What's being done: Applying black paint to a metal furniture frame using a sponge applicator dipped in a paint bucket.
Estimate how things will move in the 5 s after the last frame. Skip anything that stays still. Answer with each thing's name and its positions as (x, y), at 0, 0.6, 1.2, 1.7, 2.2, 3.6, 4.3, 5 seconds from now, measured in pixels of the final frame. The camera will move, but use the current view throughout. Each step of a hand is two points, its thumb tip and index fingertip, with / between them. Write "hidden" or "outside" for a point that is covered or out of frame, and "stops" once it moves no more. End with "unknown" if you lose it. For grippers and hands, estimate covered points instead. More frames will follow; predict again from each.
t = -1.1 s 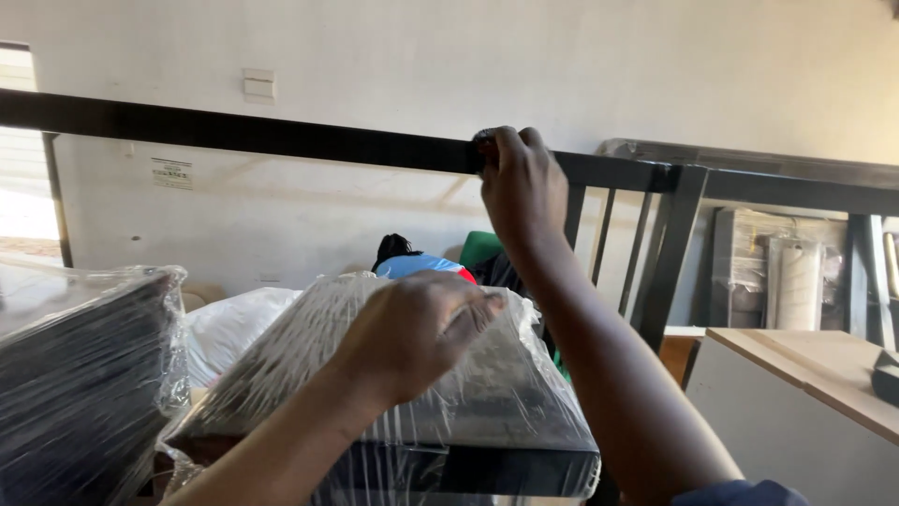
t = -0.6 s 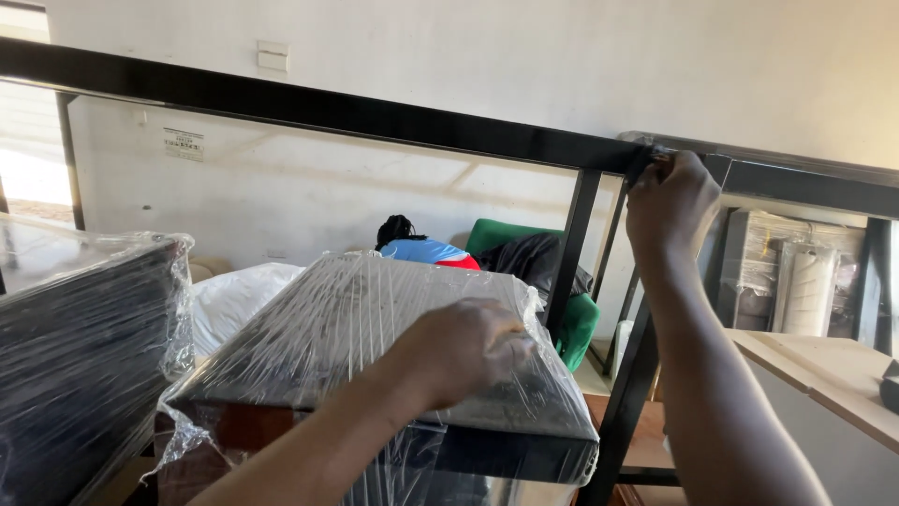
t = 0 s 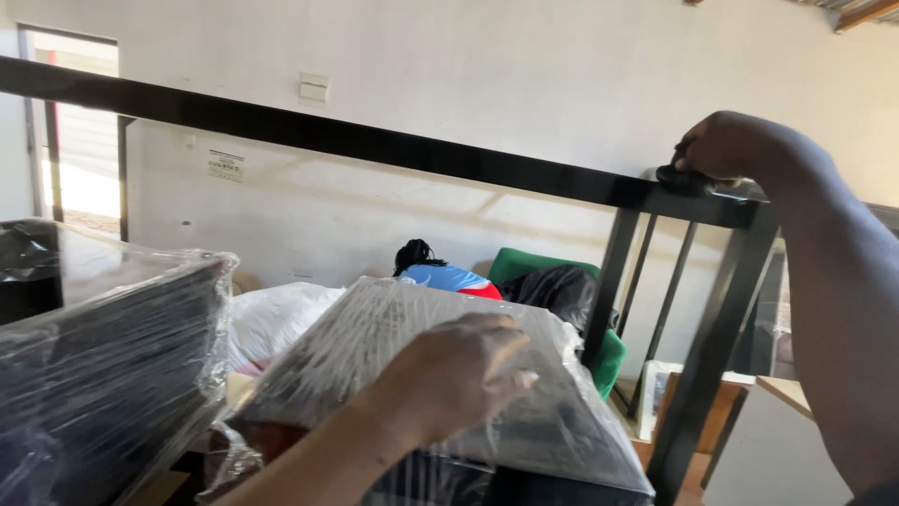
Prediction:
black paint-soaked sponge applicator: (683, 179) (313, 108) (417, 127) (517, 146) (674, 253) (646, 219) (241, 145) (263, 140)
left hand: (532, 377)/(524, 331) (171, 294)/(205, 266) (44, 306)/(79, 299) (427, 333)/(431, 299) (635, 411)/(624, 370) (501, 365)/(498, 337) (88, 351)/(117, 323) (134, 362)/(165, 335)
right hand: (686, 149)/(679, 149) (325, 88)/(311, 102) (106, 102)/(93, 99) (526, 156)/(531, 158) (699, 254)/(695, 250) (645, 229)/(643, 221) (240, 155)/(245, 152) (277, 164)/(273, 155)

